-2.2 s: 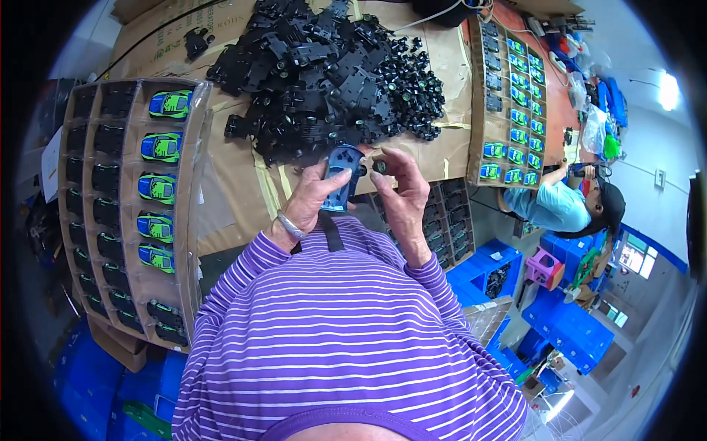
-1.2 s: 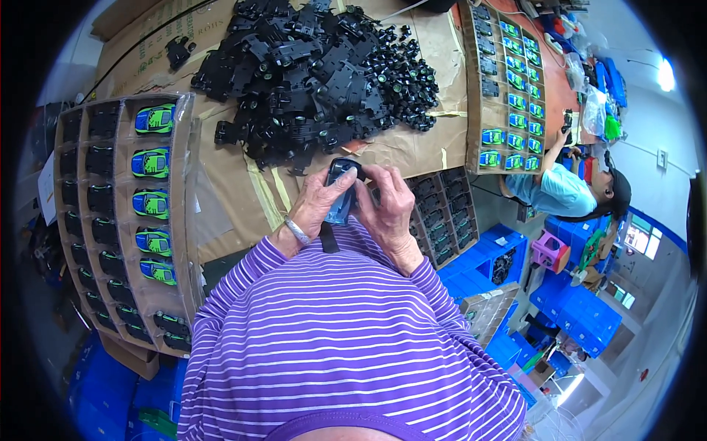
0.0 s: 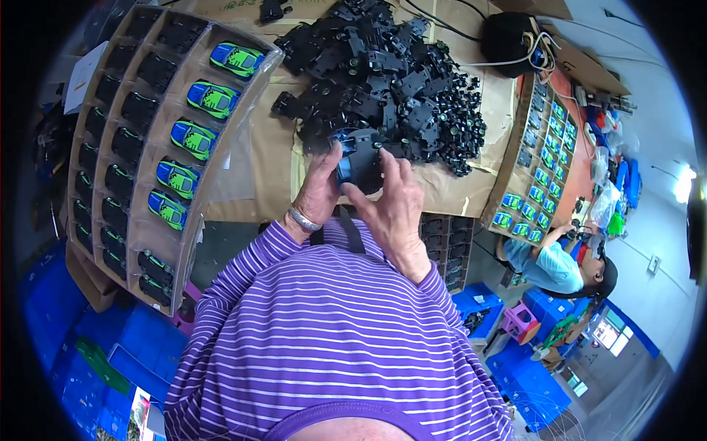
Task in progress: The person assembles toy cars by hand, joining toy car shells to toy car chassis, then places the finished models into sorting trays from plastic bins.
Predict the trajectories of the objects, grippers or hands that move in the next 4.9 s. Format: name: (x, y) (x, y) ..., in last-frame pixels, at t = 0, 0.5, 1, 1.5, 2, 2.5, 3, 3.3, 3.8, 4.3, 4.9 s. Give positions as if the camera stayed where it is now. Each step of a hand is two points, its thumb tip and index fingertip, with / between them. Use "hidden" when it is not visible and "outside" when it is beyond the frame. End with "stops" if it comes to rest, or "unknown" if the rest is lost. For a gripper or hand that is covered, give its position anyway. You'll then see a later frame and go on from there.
blue and green toy car shell: (344, 163) hidden hidden hidden hidden hidden hidden hidden (302, 196) (294, 202) (296, 202)
black toy car chassis: (363, 161) (359, 171) (355, 175) (352, 181) (362, 195) (364, 201) (351, 196) (334, 197) (315, 195) (308, 202) (305, 201)
left hand: (340, 143)/(361, 139) (364, 172)/(373, 158) (358, 167)/(366, 166) (358, 177)/(363, 162) (367, 204)/(370, 174) (368, 211)/(371, 184) (358, 203)/(357, 183) (342, 199)/(340, 183) (322, 202)/(311, 187) (314, 207)/(305, 194) (311, 206)/(296, 190)
right hand: (352, 186)/(387, 150) (349, 201)/(381, 162) (344, 209)/(380, 169) (365, 199)/(385, 167) (367, 193)/(369, 188) (369, 203)/(376, 192) (370, 199)/(377, 180) (364, 224)/(359, 200) (349, 197)/(347, 179) (327, 185)/(346, 174) (323, 217)/(310, 196)

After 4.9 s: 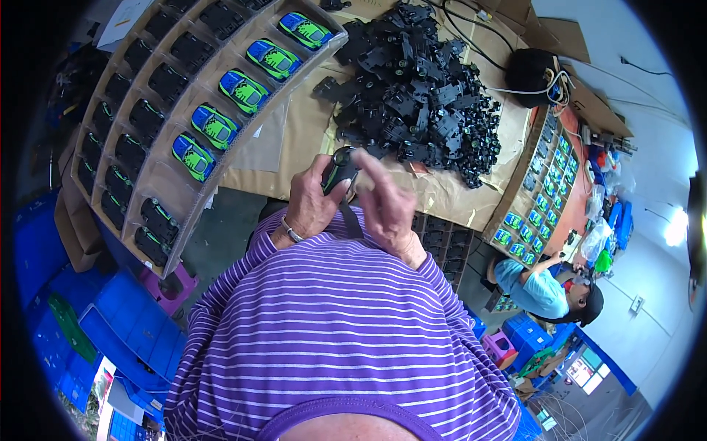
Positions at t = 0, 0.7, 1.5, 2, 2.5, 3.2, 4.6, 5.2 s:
blue and green toy car shell: (333, 174) (167, 191) (170, 192) (170, 192) (170, 192) (170, 192) hidden hidden
black toy car chassis: (342, 174) (165, 191) stops
blue and green toy car shell: (160, 218) hidden hidden (142, 211) (316, 155) (395, 188) (400, 199) (425, 204)
black toy car chassis: (159, 222) (159, 222) (166, 217) (137, 209) (325, 152) (406, 185) (437, 190) (437, 190)
black wheel axle with green hubs: hidden hidden hidden hidden hidden hidden (424, 181) (483, 241)
left hand: (346, 181)/(334, 163) (162, 187)/(167, 196) (171, 210)/(157, 222) (155, 204)/(141, 208) (335, 152)/(333, 141) (411, 161)/(417, 167) (426, 178)/(426, 189) (451, 202)/(446, 203)
right hand: (363, 189)/(359, 164) (345, 169)/(344, 157) (340, 165)/(339, 156) (342, 167)/(340, 158) (331, 187)/(342, 155) (403, 205)/(412, 184) (426, 195)/(431, 193) (485, 246)/(486, 239)

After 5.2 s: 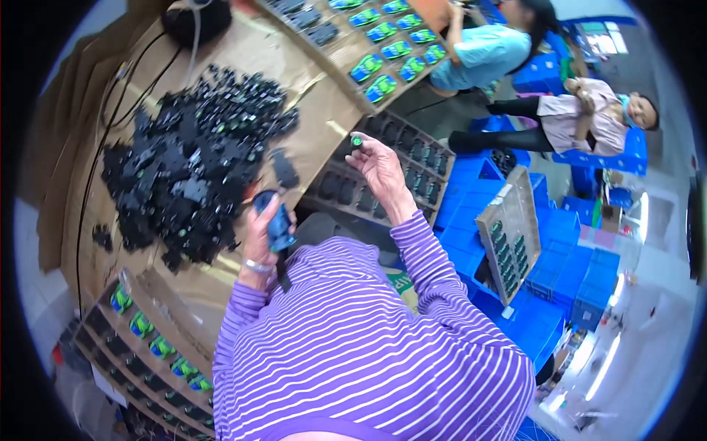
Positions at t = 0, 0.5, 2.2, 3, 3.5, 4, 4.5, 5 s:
blue and green toy car shell: (274, 220) (250, 249) (248, 245) (244, 253) (250, 253) (244, 261) (243, 255) (242, 249)
black wheel axle with green hubs: (357, 143) (518, 139) (577, 127) hidden hidden hidden hidden hidden
black wheel axle with green hubs: hidden hidden hidden hidden hidden (294, 124) (303, 112) (295, 108)
left hand: (274, 197)/(279, 196) (240, 226)/(251, 226) (236, 222)/(246, 223) (232, 230)/(241, 232) (239, 235)/(252, 231) (230, 246)/(240, 239) (230, 240)/(241, 231) (229, 234)/(241, 222)
right hand: (363, 143)/(357, 137) (501, 136)/(500, 136) (544, 124)/(545, 121) (530, 110)/(543, 112) (357, 143)/(358, 133) (299, 129)/(296, 120) (301, 116)/(307, 111) (298, 105)/(306, 107)

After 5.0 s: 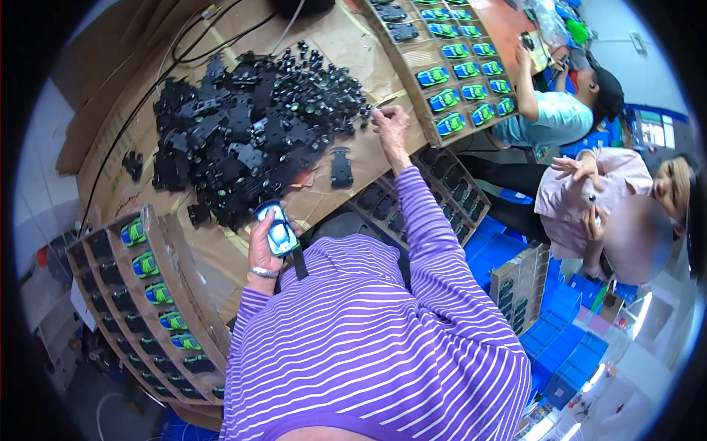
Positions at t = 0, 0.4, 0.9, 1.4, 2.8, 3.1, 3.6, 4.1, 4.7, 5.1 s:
blue and green toy car shell: (277, 228) (301, 202) (311, 210) (307, 210) (301, 210) (316, 208) (322, 208) (322, 203) (319, 205) (327, 210)
black wheel axle with green hubs: (369, 112) (327, 185) (336, 196) (478, 162) (528, 145) (400, 146) (341, 190) (349, 192) (337, 182) (324, 186)
left hand: (269, 209)/(284, 202) (291, 182)/(309, 167) (303, 191)/(321, 178) (305, 192)/(320, 181) (299, 189)/(313, 179) (313, 187)/(330, 175) (320, 186)/(336, 175) (318, 185)/(334, 175) (325, 192)/(335, 185) (330, 197)/(334, 183)
right hand: (373, 111)/(379, 115) (341, 179)/(343, 181) (349, 190)/(347, 193) (482, 167)/(476, 164) (530, 153)/(526, 151) (415, 147)/(415, 155) (351, 187)/(358, 195) (365, 185)/(367, 190) (364, 179)/(369, 184) (338, 187)/(346, 191)

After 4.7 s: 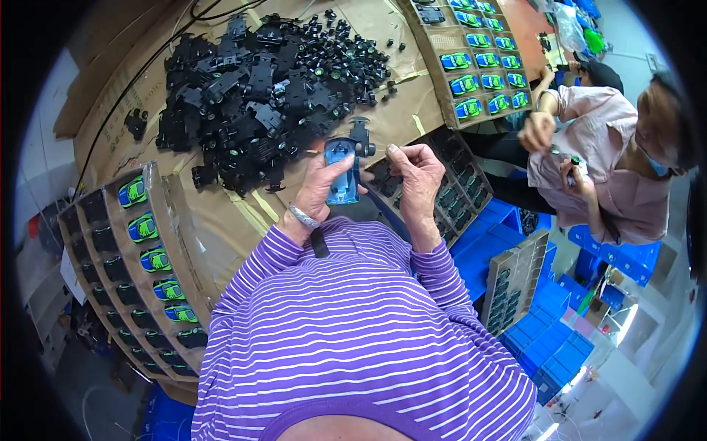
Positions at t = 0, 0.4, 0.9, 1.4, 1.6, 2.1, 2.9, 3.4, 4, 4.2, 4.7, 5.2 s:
blue and green toy car shell: (341, 171) (349, 176) (334, 177) (304, 182) (303, 180) (309, 180) hidden hidden hidden hidden hidden (220, 277)
black toy car chassis: (359, 131) (359, 131) (359, 131) (359, 131) (355, 132) (361, 140) (318, 176) (306, 184) (315, 193) (313, 188) (287, 188) (216, 279)
black wheel axle with green hubs: (362, 149) (348, 152) (332, 154) (296, 159) (295, 157) (301, 158) hidden hidden hidden hidden hidden hidden
left hand: (350, 157)/(358, 152) (354, 162)/(357, 149) (329, 151)/(337, 151) (295, 156)/(305, 159) (293, 155)/(304, 157) (299, 154)/(305, 158) (319, 168)/(327, 149) (310, 174)/(315, 158) (325, 196)/(319, 168) (322, 196)/(315, 166) (295, 196)/(281, 173) (226, 280)/(210, 269)
right hand: (390, 148)/(394, 154) (362, 154)/(370, 159) (358, 155)/(359, 157) (343, 146)/(368, 131) (343, 149)/(365, 134) (347, 158)/(370, 137) (320, 205)/(339, 167) (330, 188)/(338, 165) (324, 185)/(321, 181) (323, 184)/(323, 177) (295, 177)/(292, 175) (248, 211)/(239, 200)

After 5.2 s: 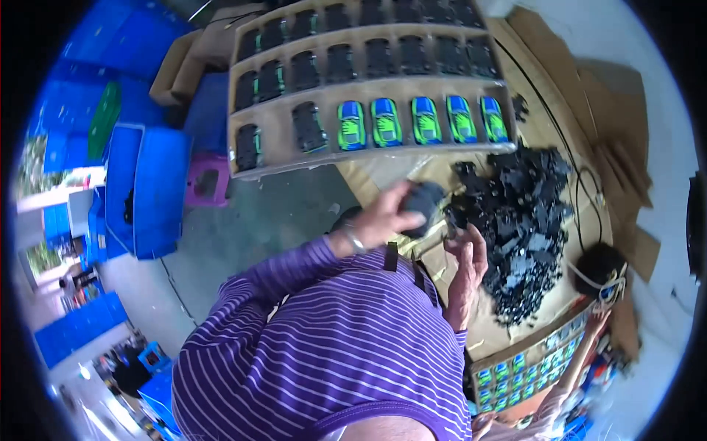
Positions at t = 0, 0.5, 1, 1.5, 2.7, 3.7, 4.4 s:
blue and green toy car shell: (421, 209) (282, 138) (274, 142) hidden hidden hidden hidden
black toy car chassis: (421, 206) (282, 135) (276, 137) (276, 137) (276, 137) hidden hidden
blue and green toy car shell: (351, 125) (351, 125) (350, 119) (328, 110) (426, 227) (476, 270) (475, 262)
left hand: (418, 216)/(419, 191) (278, 130)/(269, 130) (358, 131)/(345, 104) (343, 106)/(340, 77) (427, 212)/(433, 212) (476, 264)/(473, 257) (473, 257)/(467, 250)
right hand: (467, 243)/(470, 230) (461, 234)/(460, 228) (467, 251)/(466, 246) (464, 278)/(462, 274) (563, 256)/(568, 265) (581, 268)/(584, 272) (600, 274)/(605, 277)

